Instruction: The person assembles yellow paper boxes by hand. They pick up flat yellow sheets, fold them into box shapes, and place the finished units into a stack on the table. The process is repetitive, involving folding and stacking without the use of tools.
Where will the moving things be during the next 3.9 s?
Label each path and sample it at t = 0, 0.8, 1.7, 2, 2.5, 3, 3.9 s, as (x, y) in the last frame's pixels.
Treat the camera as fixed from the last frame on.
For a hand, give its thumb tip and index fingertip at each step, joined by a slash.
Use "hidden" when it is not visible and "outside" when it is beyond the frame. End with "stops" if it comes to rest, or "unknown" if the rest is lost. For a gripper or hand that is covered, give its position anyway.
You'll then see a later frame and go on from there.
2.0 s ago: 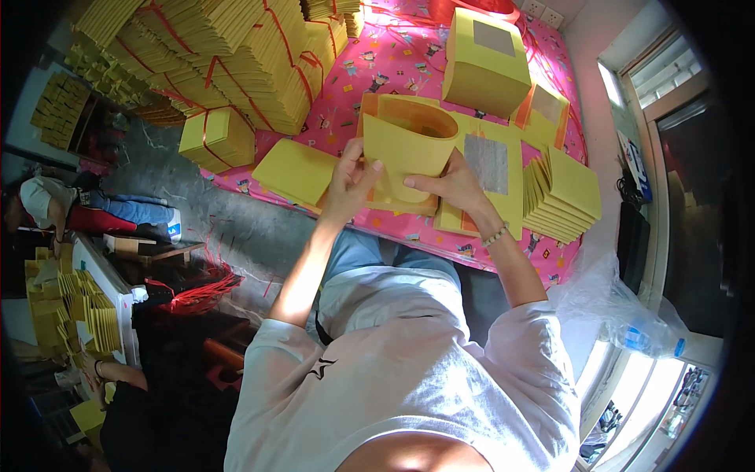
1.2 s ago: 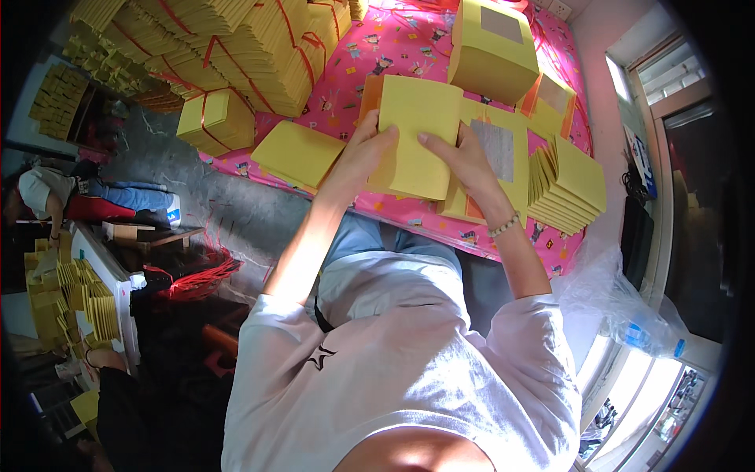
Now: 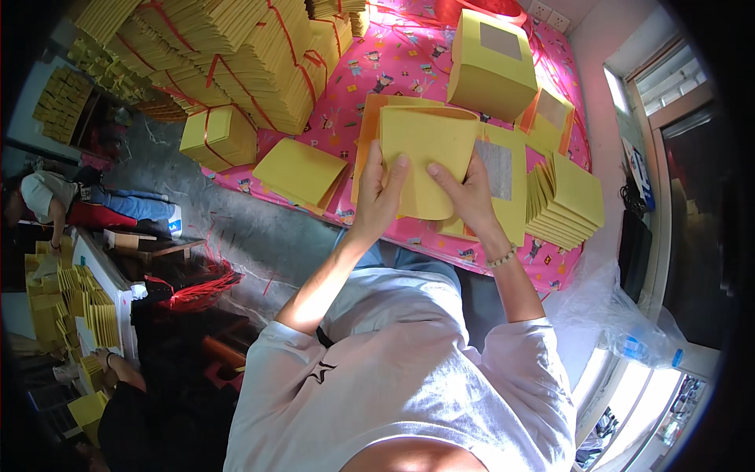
yellow paper sheets with gold foil: (425, 159) (421, 157) (418, 160) (417, 171) (397, 183) (394, 186) (365, 172)
left hand: (406, 158)/(406, 138) (402, 143)/(408, 131) (400, 142)/(404, 133) (395, 158)/(400, 148) (376, 168)/(382, 157) (373, 170)/(378, 161) (337, 167)/(341, 153)
right hand: (428, 168)/(438, 135) (431, 148)/(430, 135) (439, 133)/(429, 131) (448, 139)/(438, 134) (430, 163)/(421, 167) (418, 184)/(411, 187) (397, 205)/(398, 208)

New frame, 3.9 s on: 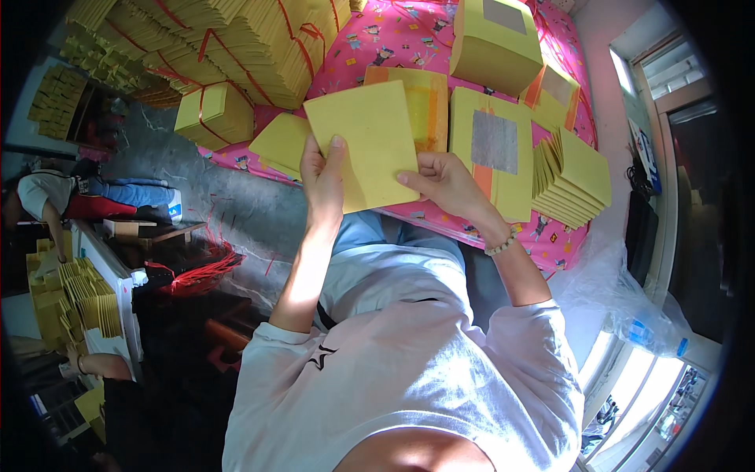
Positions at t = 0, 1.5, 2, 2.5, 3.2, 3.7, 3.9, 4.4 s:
yellow paper sheets with gold foil: (366, 144) (288, 149) (296, 149) (300, 147) (301, 149) (300, 148) (293, 148) (293, 148)
yellow paper sheets with gold foil: (422, 112) (422, 112) (422, 112) (422, 112) (422, 112) (422, 112) (422, 112) (402, 119)
left hand: (336, 138)/(340, 125) (280, 160)/(276, 151) (282, 155)/(278, 148) (285, 150)/(282, 152) (285, 152)/(274, 160) (280, 153)/(268, 163) (270, 155)/(246, 157) (388, 178)/(394, 154)
right hand: (400, 177)/(400, 180) (340, 164)/(337, 151) (420, 172)/(419, 157) (420, 183)/(421, 166) (423, 172)/(426, 168) stops

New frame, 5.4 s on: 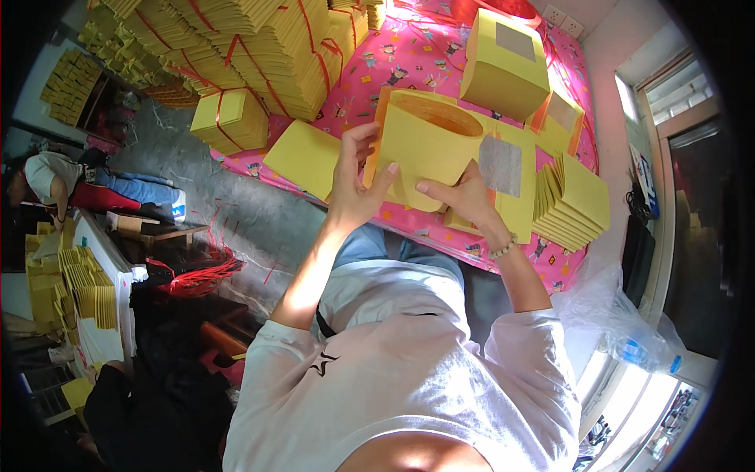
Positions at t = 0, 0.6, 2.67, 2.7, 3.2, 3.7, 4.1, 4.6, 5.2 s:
yellow paper sheets with gold foil: (425, 147) (418, 155) (415, 156) (415, 156) (419, 168) (396, 180) (388, 180) (378, 172) (374, 175)
left hand: (392, 160)/(380, 129) (398, 156)/(407, 133) (399, 135)/(405, 129) (399, 135)/(404, 129) (398, 153)/(400, 140) (376, 164)/(377, 150) (369, 165)/(371, 151) (356, 161)/(358, 154) (352, 168)/(354, 157)
right hand: (418, 185)/(422, 150) (423, 156)/(426, 144) (430, 140)/(423, 142) (430, 140)/(422, 142) (444, 144)/(433, 147) (423, 165)/(414, 167) (409, 185)/(405, 186) (401, 200)/(399, 197) (409, 169)/(406, 175)

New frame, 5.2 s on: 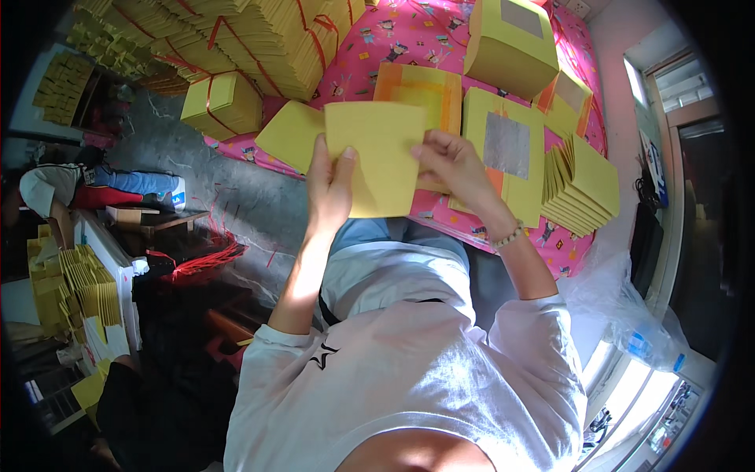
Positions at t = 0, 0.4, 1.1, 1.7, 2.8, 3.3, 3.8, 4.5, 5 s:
yellow paper sheets with gold foil: (374, 157) (356, 171) (298, 140) stops
yellow paper sheets with gold foil: (425, 97) (425, 97) (425, 97) (425, 97) (425, 97) (412, 122) (412, 121) (422, 99) (432, 117)
left hand: (350, 149)/(353, 138) (338, 160)/(340, 141) (287, 150)/(286, 142) (293, 150)/(290, 142) (289, 151)/(268, 146) (371, 172)/(373, 152) (369, 171)/(375, 153) (390, 150)/(399, 136) (393, 153)/(402, 133)
right hand: (411, 149)/(408, 156) (394, 136)/(389, 142) (353, 161)/(345, 144) (410, 150)/(408, 139) (432, 173)/(436, 172) (433, 166)/(437, 166) (435, 163)/(438, 163) (437, 144)/(446, 118) (426, 158)/(439, 103)

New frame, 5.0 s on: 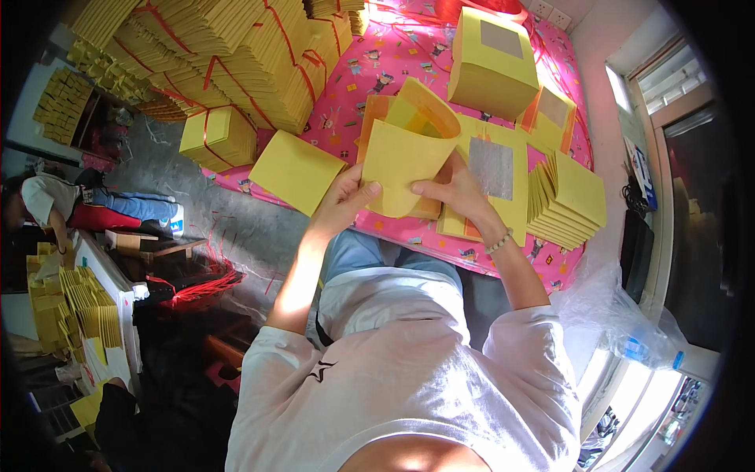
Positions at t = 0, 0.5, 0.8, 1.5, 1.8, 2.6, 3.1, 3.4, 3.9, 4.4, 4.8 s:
yellow paper sheets with gold foil: (408, 153) (412, 168) (412, 171) (410, 167) (408, 169) (414, 177) (407, 176) (404, 173) (404, 182) (399, 192) (391, 195)
left hand: (380, 183)/(388, 164) (388, 179)/(382, 148) (390, 170)/(397, 148) (390, 151)/(391, 142) (389, 152)/(391, 141) (389, 171)/(382, 142) (391, 156)/(393, 144) (387, 154)/(387, 141) (383, 168)/(373, 168) (376, 177)/(368, 177) (367, 178)/(364, 172)
right hand: (411, 187)/(423, 132) (411, 184)/(412, 160) (419, 163)/(418, 153) (421, 159)/(421, 145) (421, 162)/(422, 146) (425, 180)/(424, 160) (423, 163)/(415, 158) (420, 161)/(411, 158) (426, 166)/(419, 158) (434, 156)/(427, 161) (414, 178)/(407, 178)

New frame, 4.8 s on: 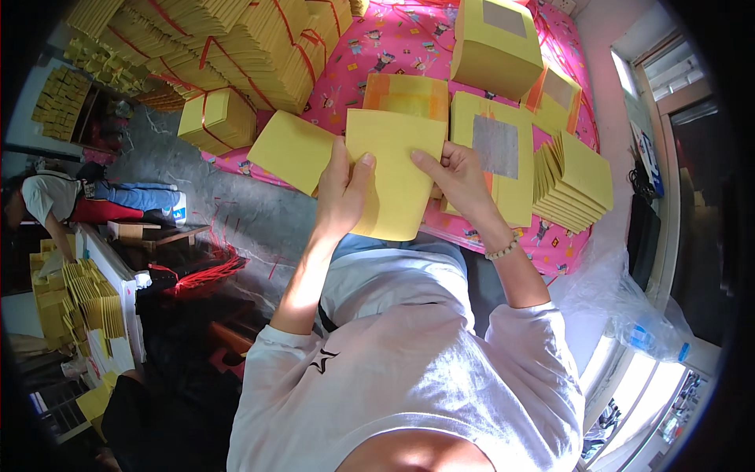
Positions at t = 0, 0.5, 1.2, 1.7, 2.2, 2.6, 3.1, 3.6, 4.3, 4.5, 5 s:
yellow paper sheets with gold foil: (393, 172) (380, 165) (360, 152) (363, 168) (370, 189) (341, 178) (290, 145) (299, 150) stops
left hand: (367, 155)/(365, 149) (356, 150)/(354, 144) (332, 142)/(330, 135) (338, 157)/(335, 148) (346, 180)/(342, 168) (315, 172)/(313, 155) (269, 150)/(273, 145) (282, 155)/(285, 152) (287, 156)/(277, 161) (285, 156)/(266, 164) (306, 159)/(295, 147)
right hand: (415, 153)/(409, 155) (397, 178)/(394, 180) (395, 188)/(393, 188) (399, 170)/(397, 178) (407, 136)/(402, 150) (371, 183)/(372, 173) (313, 131)/(321, 120) (321, 137)/(327, 125) (363, 141)/(363, 127) (412, 178)/(415, 159) (423, 188)/(428, 177)

